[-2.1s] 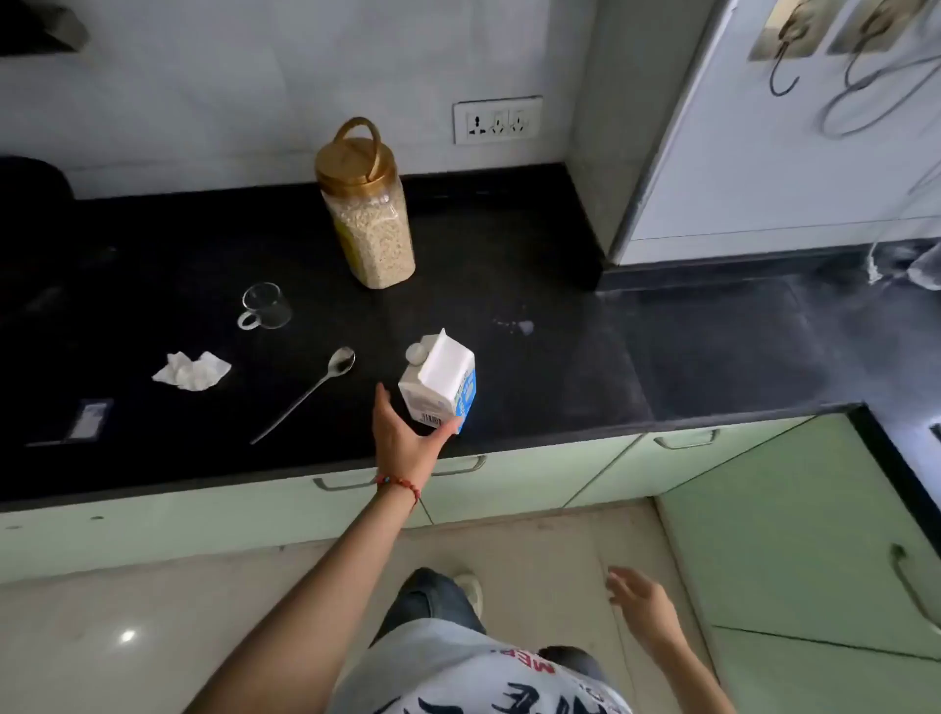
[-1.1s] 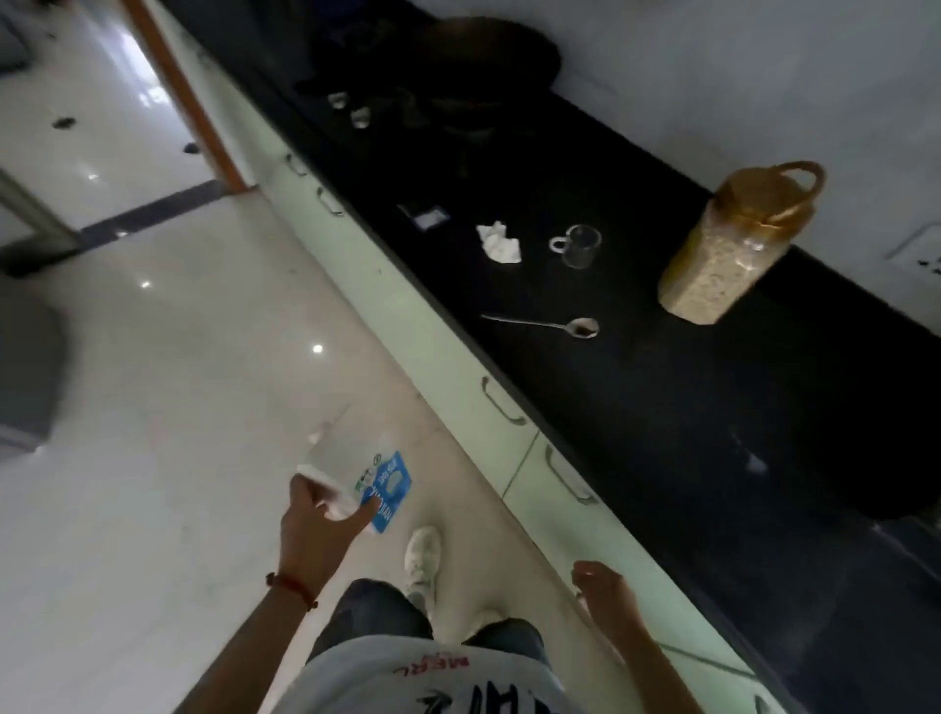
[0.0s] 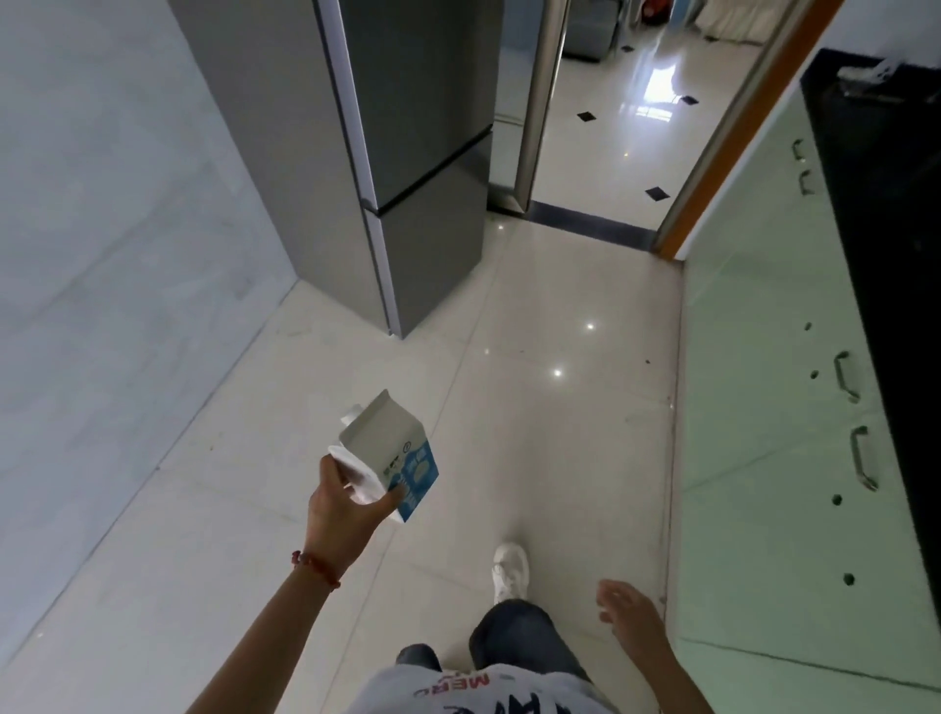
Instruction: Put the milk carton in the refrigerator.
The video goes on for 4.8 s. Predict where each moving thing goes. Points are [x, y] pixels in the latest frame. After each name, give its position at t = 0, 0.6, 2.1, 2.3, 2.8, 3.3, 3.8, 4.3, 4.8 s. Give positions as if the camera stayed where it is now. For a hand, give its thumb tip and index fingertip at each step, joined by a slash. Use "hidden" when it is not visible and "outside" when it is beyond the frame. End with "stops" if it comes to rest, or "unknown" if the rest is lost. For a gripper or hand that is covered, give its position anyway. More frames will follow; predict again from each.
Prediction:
white and blue milk carton: [385, 453] [334, 303] [275, 61] [277, 59] [343, 48] [412, 40] outside [566, 1] [564, 27]
grey upper refrigerator door: [419, 81] [419, 81] outside outside outside outside outside outside outside
left hand: [401, 489]/[358, 463] [357, 323]/[318, 321] [298, 92]/[260, 39] [301, 90]/[264, 37] [357, 87]/[332, 21] [416, 80]/[402, 22] outside [576, 20]/[555, 6] [571, 36]/[544, 19]
right hand: [598, 603]/[582, 600] [497, 296]/[493, 303] outside outside outside outside outside outside outside

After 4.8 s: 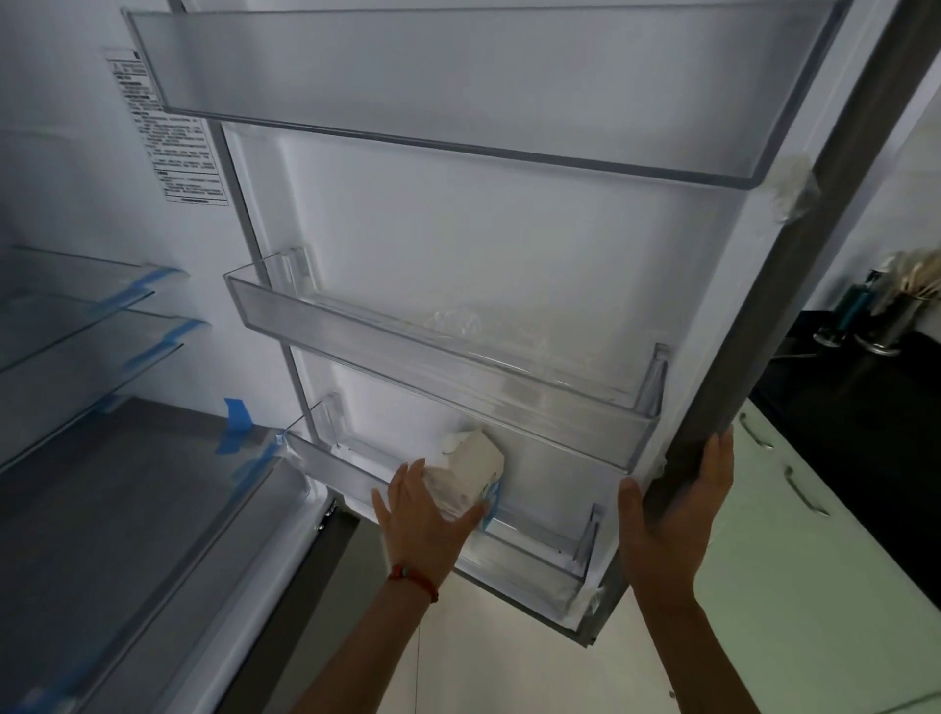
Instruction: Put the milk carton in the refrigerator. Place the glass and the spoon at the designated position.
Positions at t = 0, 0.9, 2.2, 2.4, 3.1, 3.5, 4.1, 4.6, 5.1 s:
white and blue milk carton: [465, 474] [409, 533] hidden hidden hidden hidden hidden hidden hidden
grey upper refrigerator door: [493, 280] [488, 309] [241, 273] [204, 472] stops
left hand: [486, 497]/[425, 457] [422, 630]/[422, 605] outside outside outside outside unknown
right hand: [627, 472]/[707, 431] [533, 609]/[643, 567] outside outside outside unknown

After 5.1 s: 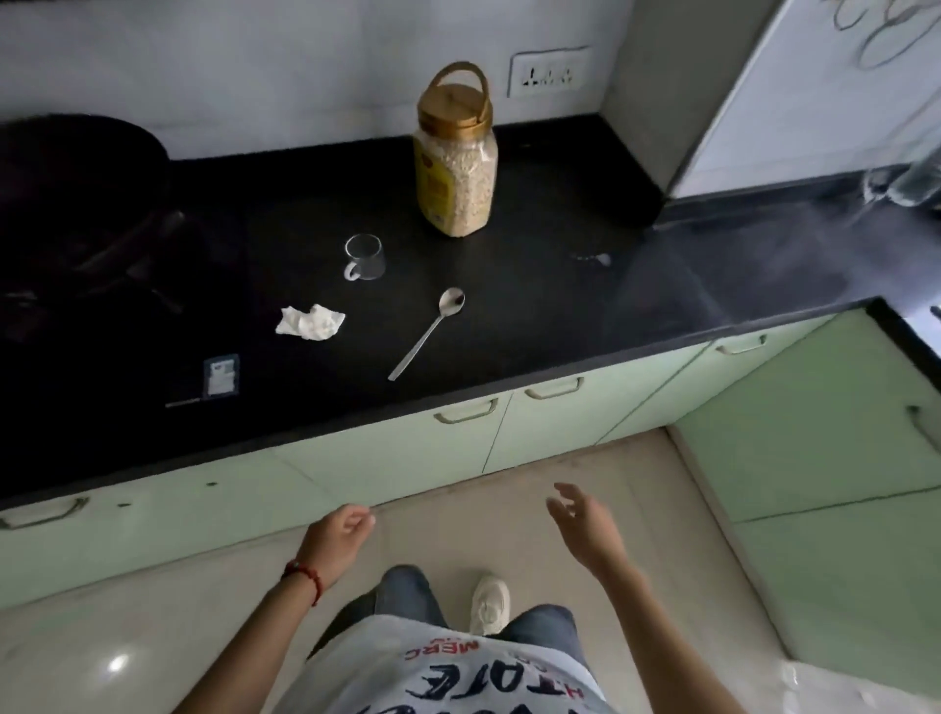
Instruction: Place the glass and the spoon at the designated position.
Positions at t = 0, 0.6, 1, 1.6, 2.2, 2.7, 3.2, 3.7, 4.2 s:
small clear glass with handle: [365, 258] [365, 258] [363, 252] [363, 244] [268, 368] outside outside outside outside
long metal spoon: [428, 331] [428, 331] [426, 342] [422, 338] [402, 342] [333, 548] outside outside outside
left hand: [370, 517]/[369, 515] [345, 290]/[347, 285] [352, 263]/[341, 259] [349, 257]/[350, 263] [264, 406]/[274, 401] outside outside outside outside
right hand: [547, 498]/[553, 486] [475, 299]/[480, 290] [452, 287]/[455, 279] [447, 286]/[443, 285] [407, 295]/[401, 289] [299, 507]/[291, 514] outside outside outside

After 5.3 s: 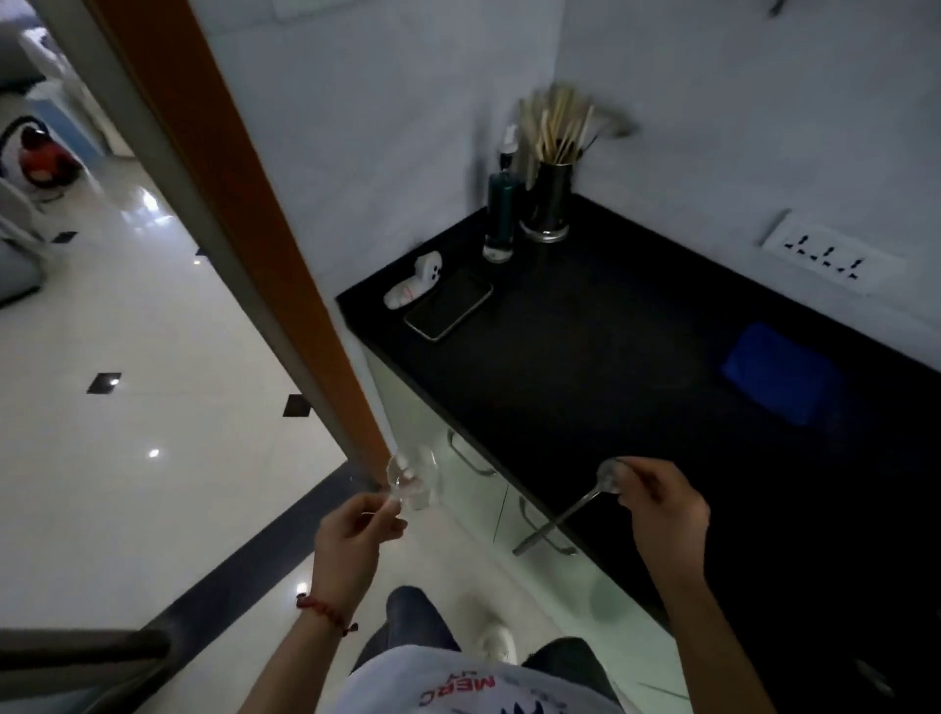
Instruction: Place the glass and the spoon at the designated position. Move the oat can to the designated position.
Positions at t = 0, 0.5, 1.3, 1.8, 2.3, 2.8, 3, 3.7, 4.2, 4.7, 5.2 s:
small clear glass with handle: [412, 478] [486, 340] [577, 292] [612, 270] [626, 254] stops
long metal spoon: [568, 511] [577, 400] [597, 349] [619, 342] [620, 331] [602, 209] [595, 148] [560, 155] [566, 150] [566, 150] hidden
left hand: [394, 501]/[403, 505] [464, 348]/[466, 352] [562, 290]/[564, 294] [600, 270]/[599, 275] [609, 250]/[598, 243] [537, 306]/[532, 302] [538, 305]/[533, 303] [540, 289]/[532, 302] [541, 298]/[542, 283] [570, 339]/[582, 330] [655, 570]/[665, 562]
right hand: [617, 467]/[610, 466] [637, 376]/[638, 365] [654, 335]/[659, 327] [673, 334]/[677, 320] [671, 320]/[675, 306] [641, 177]/[640, 170] [631, 109]/[629, 111] [566, 142]/[566, 146] [596, 191]/[605, 187] [665, 409]/[689, 418] outside

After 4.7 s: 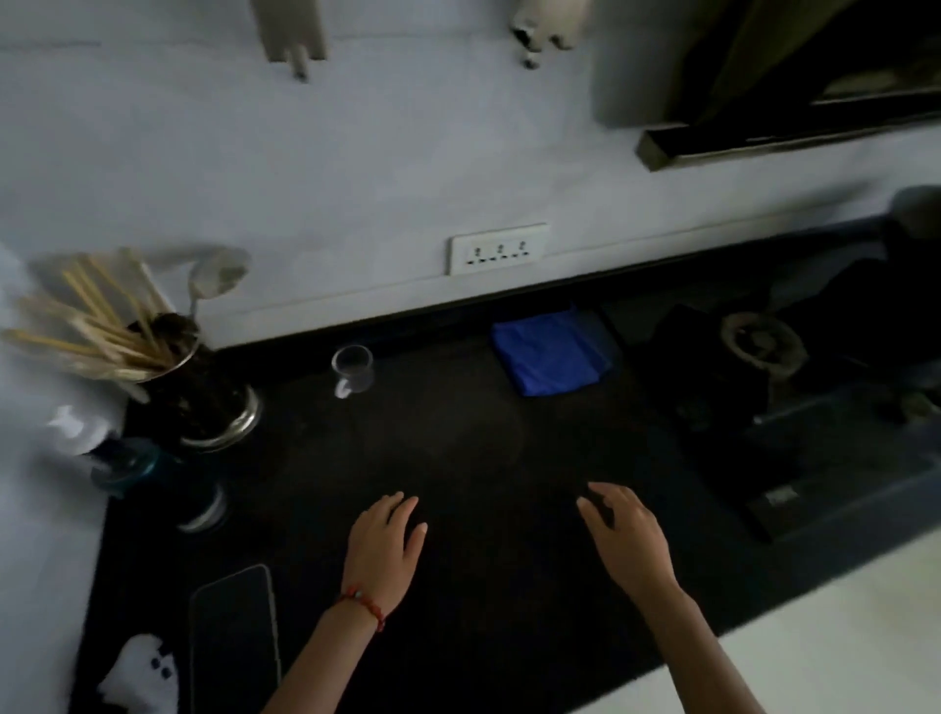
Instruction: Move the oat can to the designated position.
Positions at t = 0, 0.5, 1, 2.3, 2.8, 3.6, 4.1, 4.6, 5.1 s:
left hand: [424, 516]/[414, 486] [755, 655]/[716, 612] outside outside outside outside outside outside outside
right hand: [579, 496]/[588, 474] outside outside outside outside outside outside outside outside

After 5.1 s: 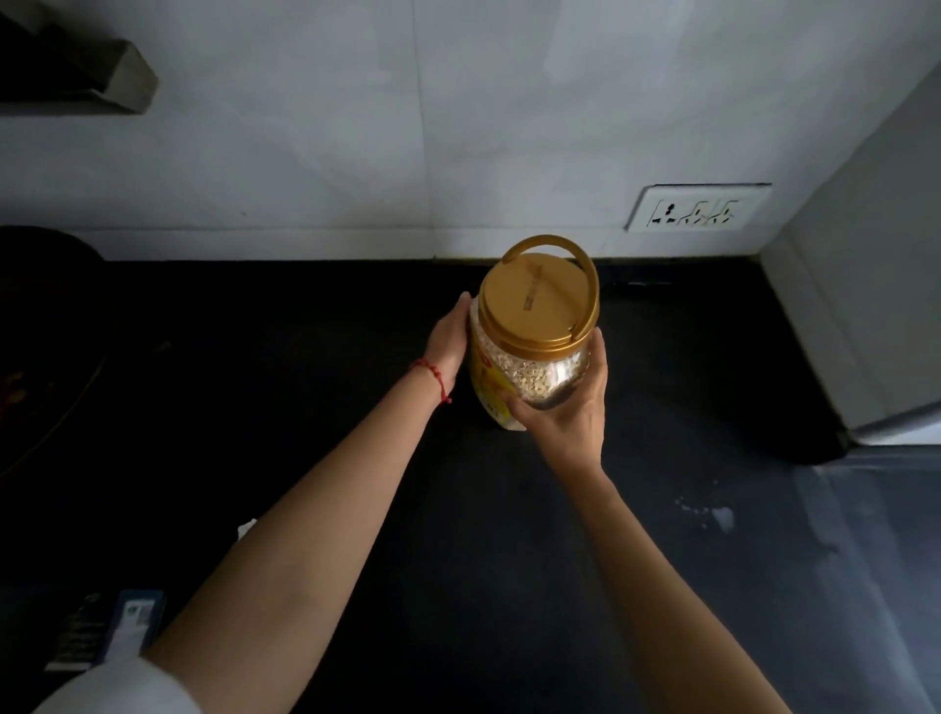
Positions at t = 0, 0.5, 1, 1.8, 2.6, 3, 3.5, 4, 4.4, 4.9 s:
oat jar with gold lid and yellow label: [531, 343] [505, 388] [491, 418] outside outside outside hidden outside outside outside
left hand: [473, 292]/[488, 304] [436, 407]/[440, 371] [460, 484]/[455, 395] outside unknown
right hand: [503, 395]/[592, 323] [494, 454]/[554, 365] [491, 479]/[531, 400] outside unknown

